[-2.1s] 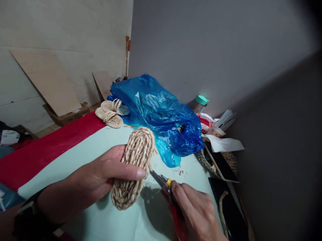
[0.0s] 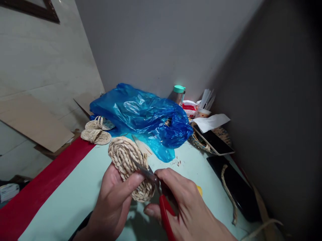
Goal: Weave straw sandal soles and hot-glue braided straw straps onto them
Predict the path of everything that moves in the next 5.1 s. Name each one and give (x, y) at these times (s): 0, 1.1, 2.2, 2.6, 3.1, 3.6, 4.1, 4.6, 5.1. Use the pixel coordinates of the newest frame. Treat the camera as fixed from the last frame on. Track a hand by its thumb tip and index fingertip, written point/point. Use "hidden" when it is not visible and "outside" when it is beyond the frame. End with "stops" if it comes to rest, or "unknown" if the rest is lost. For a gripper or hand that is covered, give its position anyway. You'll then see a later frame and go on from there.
oval woven straw sole: (131, 168) hidden (136, 174) (131, 173) (121, 171) (142, 177) (141, 182) (128, 185) (122, 180)
red-handled scissors: (159, 187) (158, 187) (159, 185) (168, 173) (195, 160) (199, 163) stops
right hand: (145, 204)/(158, 197) (149, 198)/(156, 194) (146, 197)/(162, 198) (154, 181)/(162, 180) (199, 164)/(192, 158) (152, 172)/(157, 173) (173, 156)/(171, 157) (144, 165)/(149, 175) (139, 158)/(138, 162)

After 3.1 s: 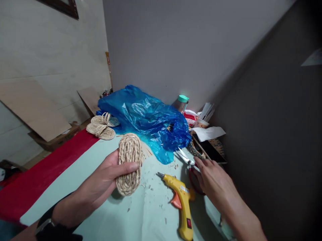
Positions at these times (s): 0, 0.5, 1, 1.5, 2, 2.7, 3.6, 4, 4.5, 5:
oval woven straw sole: (129, 164) (148, 172) (145, 176) (133, 178) (125, 174) (117, 177) (117, 172) (121, 166) (131, 172) (126, 185)
left hand: (142, 161)/(139, 152) (161, 172)/(158, 157) (155, 178)/(157, 158) (135, 186)/(144, 153) (100, 154)/(109, 151) (106, 184)/(112, 174) (110, 179)/(117, 161) (110, 179)/(112, 151) (104, 192)/(116, 177) (97, 174)/(106, 163)
right hand: (195, 168)/(189, 163) (158, 167)/(161, 170) (175, 157)/(172, 158) (149, 162)/(151, 172) (143, 156)/(140, 160) (123, 185)/(120, 165) (129, 174)/(135, 152) (110, 171)/(127, 151) (111, 170)/(124, 167) (112, 175)/(118, 188)

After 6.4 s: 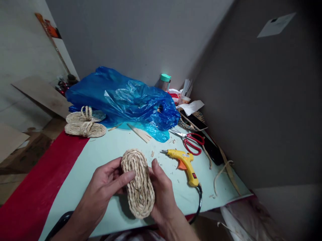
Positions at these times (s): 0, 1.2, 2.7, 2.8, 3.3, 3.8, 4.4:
oval woven straw sole: (137, 183) (123, 176) (103, 173) stops
yellow hot glue gun: (185, 161) (185, 161) (185, 161) (185, 161) (185, 161) (185, 159) (218, 153)
left hand: (136, 171)/(136, 160) (125, 170)/(122, 157) (130, 192)/(136, 176) (139, 187)/(144, 171) (168, 183)/(169, 159) (153, 179)/(146, 158) (175, 171)/(167, 151)
right hand: (152, 158)/(125, 167) (130, 184)/(129, 190) (159, 189)/(166, 202) (172, 185)/(181, 200) (208, 172)/(203, 170) (191, 170)/(192, 161) (227, 166)/(226, 159)

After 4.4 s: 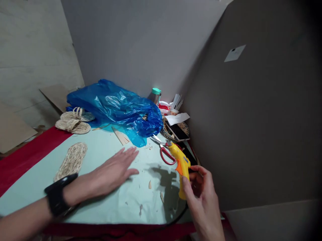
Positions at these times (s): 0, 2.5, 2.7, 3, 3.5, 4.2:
oval woven straw sole: (72, 163) (72, 163) (72, 163) (72, 163) (71, 162) (85, 164)
yellow hot glue gun: (181, 161) (134, 146) stops
left hand: (137, 174)/(139, 155) (57, 150)/(60, 151) (54, 137)/(57, 137) (53, 118)/(58, 117) (77, 163)/(68, 149) (81, 162)/(82, 153)

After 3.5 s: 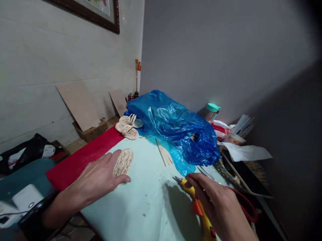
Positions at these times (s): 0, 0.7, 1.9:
oval woven straw sole: (121, 167) (130, 174) (182, 205)
left hand: (125, 172)/(121, 152) (128, 172)/(129, 159) (183, 205)/(174, 182)
right hand: (192, 182)/(189, 184) (201, 190)/(193, 196) (191, 183)/(188, 175)

